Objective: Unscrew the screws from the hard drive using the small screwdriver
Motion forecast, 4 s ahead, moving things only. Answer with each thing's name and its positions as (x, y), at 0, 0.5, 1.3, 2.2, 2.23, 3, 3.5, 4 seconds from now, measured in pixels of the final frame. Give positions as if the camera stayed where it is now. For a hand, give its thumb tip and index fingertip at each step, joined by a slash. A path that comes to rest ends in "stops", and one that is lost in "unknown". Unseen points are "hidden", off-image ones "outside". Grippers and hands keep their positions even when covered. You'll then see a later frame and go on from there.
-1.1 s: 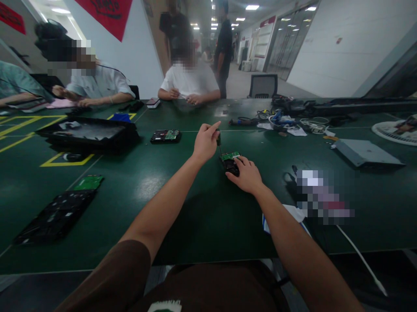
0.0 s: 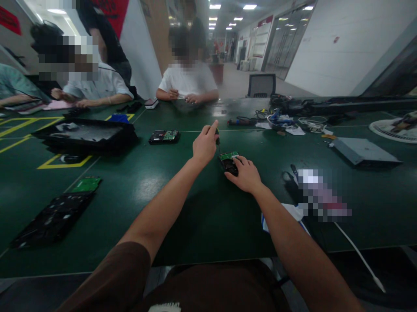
left hand: (216, 136)/(219, 123) (221, 136)/(220, 128) (221, 131)/(224, 127) (221, 133)/(221, 135) (221, 133)/(222, 135) (219, 131)/(223, 133) (222, 132)/(224, 136) (218, 129)/(219, 132)

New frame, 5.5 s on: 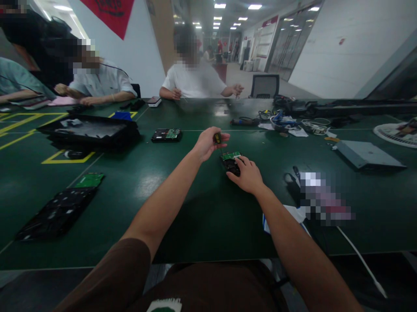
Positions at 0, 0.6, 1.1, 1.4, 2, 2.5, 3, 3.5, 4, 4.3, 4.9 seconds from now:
left hand: (222, 129)/(223, 132) (224, 133)/(226, 125) (229, 139)/(228, 128) (224, 136)/(230, 126) (227, 139)/(226, 127) (224, 137)/(230, 125) (229, 130)/(229, 133) (228, 132)/(228, 134) (230, 132)/(229, 137) (227, 134)/(231, 138) (226, 131)/(226, 138)

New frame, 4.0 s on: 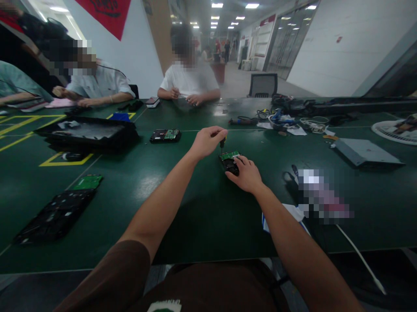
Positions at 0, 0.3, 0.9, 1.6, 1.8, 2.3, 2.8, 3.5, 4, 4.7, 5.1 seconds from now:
left hand: (228, 131)/(227, 136) (225, 133)/(229, 138) (224, 131)/(225, 138) (217, 130)/(219, 135) (218, 130)/(221, 134) (222, 131)/(223, 134) (218, 129)/(221, 134) (225, 133)/(228, 136) (223, 132)/(223, 135) (222, 133)/(225, 137) (225, 132)/(227, 136)

